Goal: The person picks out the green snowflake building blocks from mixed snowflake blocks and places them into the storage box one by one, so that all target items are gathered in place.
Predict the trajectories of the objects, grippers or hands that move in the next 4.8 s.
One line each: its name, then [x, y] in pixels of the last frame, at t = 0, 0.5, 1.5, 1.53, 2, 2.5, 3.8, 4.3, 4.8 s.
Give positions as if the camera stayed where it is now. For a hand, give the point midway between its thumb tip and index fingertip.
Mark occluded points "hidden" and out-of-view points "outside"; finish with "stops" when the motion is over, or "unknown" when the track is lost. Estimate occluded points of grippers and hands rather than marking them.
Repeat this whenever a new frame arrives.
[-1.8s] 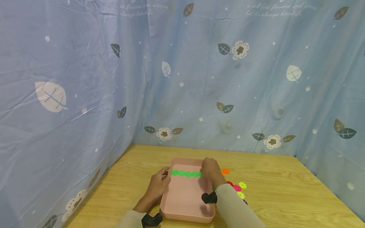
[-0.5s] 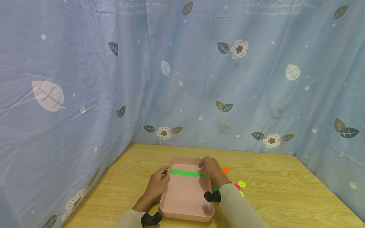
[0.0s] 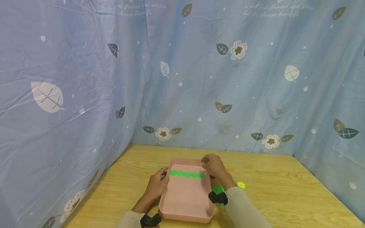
green snowflake block: [216, 189] [216, 189] [216, 189] [216, 189] [215, 188] [215, 180] [183, 171] [176, 178] [173, 178]
right hand: [203, 164] [211, 166] [216, 188] [216, 189] [217, 191] [218, 181] [185, 171] [178, 175] [176, 177]

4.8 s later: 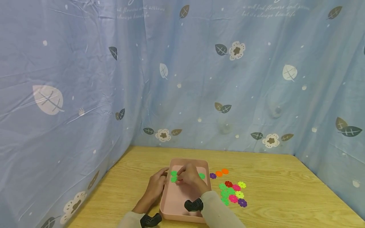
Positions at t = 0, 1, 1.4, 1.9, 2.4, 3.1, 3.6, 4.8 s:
green snowflake block: [223, 186] [223, 186] [223, 186] [223, 186] [223, 186] [223, 186] [222, 185] [212, 169]
right hand: [177, 178] [183, 171] [188, 164] [207, 167] [218, 168] [222, 185] [222, 187] [213, 169]

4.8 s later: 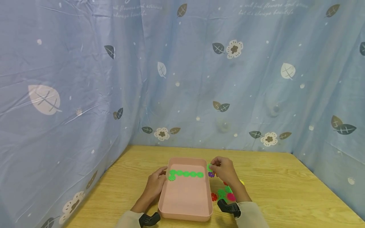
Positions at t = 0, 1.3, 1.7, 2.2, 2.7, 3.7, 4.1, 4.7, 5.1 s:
green snowflake block: [210, 168] [182, 178] [180, 179] stops
right hand: [211, 168] [185, 179] [185, 181] [183, 181] [185, 172] [202, 166] [211, 173] [218, 184] [222, 193]

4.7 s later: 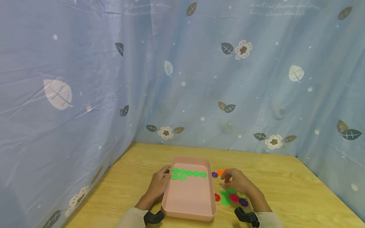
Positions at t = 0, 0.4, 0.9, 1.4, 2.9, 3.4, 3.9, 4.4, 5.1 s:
green snowflake block: [225, 193] [225, 193] [224, 193] [225, 189] [196, 175] [190, 181] stops
right hand: [223, 185] [226, 194] [227, 196] [227, 189] [198, 174] [192, 180] [192, 181] [192, 179] [200, 171]

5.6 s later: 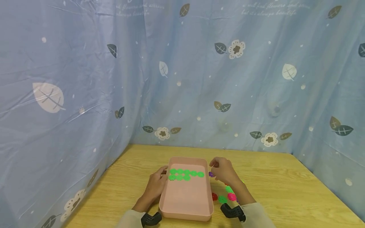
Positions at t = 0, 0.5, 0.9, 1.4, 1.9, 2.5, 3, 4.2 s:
green snowflake block: [229, 189] [229, 189] [229, 189] [228, 188] [228, 187] [226, 185] [222, 176] [195, 171]
right hand: [213, 170] [224, 178] [229, 187] [230, 190] [231, 191] [230, 184] [222, 175] [197, 172]

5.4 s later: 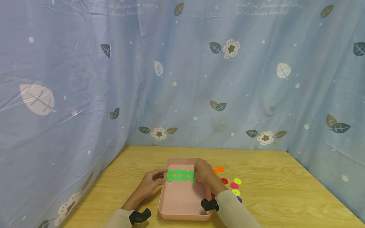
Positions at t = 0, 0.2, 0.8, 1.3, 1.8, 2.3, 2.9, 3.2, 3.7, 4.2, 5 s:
green snowflake block: [220, 199] [220, 199] [220, 199] [220, 199] [220, 199] [220, 199] [220, 199] [219, 199] [219, 197] [218, 194] [213, 179]
right hand: [199, 177] [199, 177] [197, 177] [195, 168] [206, 166] [214, 174] [220, 195] [220, 200] [222, 200] [221, 198] [213, 178]

